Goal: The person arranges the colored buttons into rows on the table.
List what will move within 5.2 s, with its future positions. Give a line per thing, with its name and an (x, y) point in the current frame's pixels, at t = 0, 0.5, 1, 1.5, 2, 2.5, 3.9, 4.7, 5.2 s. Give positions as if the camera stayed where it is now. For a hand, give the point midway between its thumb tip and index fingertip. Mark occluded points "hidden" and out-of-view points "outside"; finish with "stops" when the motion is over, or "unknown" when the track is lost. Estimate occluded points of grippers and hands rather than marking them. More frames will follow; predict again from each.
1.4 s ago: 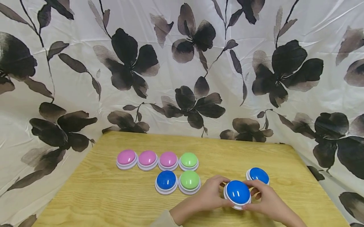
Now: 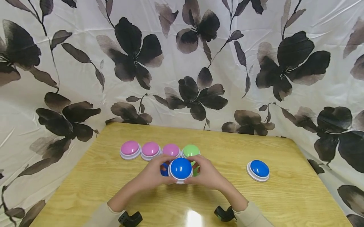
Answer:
blue button with white base: (181, 170) (162, 168) (151, 164) (147, 164) (145, 167) (145, 168) (146, 168) stops
left hand: (173, 168) (154, 166) (146, 164) (140, 164) (138, 166) (139, 167) (140, 167) (139, 166) (135, 156)
right hand: (179, 170) (160, 167) (150, 164) (145, 164) (143, 166) (143, 168) (144, 167) (152, 154) (192, 145)

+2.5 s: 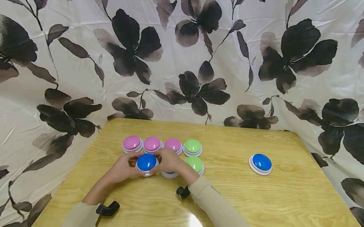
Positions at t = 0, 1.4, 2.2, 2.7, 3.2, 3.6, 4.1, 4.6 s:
left hand: (141, 162) (142, 162) (141, 161) (137, 151) (159, 149) (178, 154) (190, 159) (198, 160)
right hand: (144, 163) (146, 162) (154, 149) (193, 140) (228, 142) (248, 146) (255, 153) (253, 159)

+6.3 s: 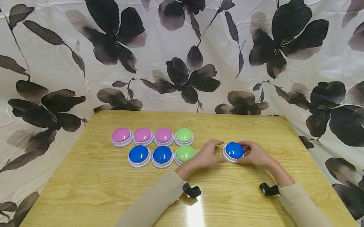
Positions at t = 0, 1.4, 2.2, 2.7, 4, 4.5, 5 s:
blue button with white base: (234, 151) (217, 149) (183, 148) (152, 147) (116, 151) (115, 152) (114, 154)
left hand: (219, 150) (210, 149) (175, 148) (146, 147) (109, 151) (109, 152) (108, 154)
right hand: (230, 151) (215, 150) (181, 148) (151, 146) (116, 150) (114, 151) (113, 152)

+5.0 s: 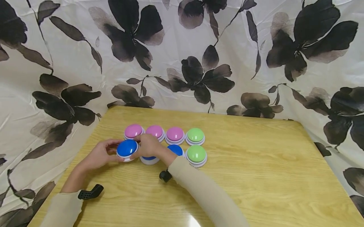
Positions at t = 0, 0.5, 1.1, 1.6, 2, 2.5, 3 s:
right hand: (126, 148) (126, 148) (126, 148) (126, 149) (126, 149) (126, 149) (133, 142)

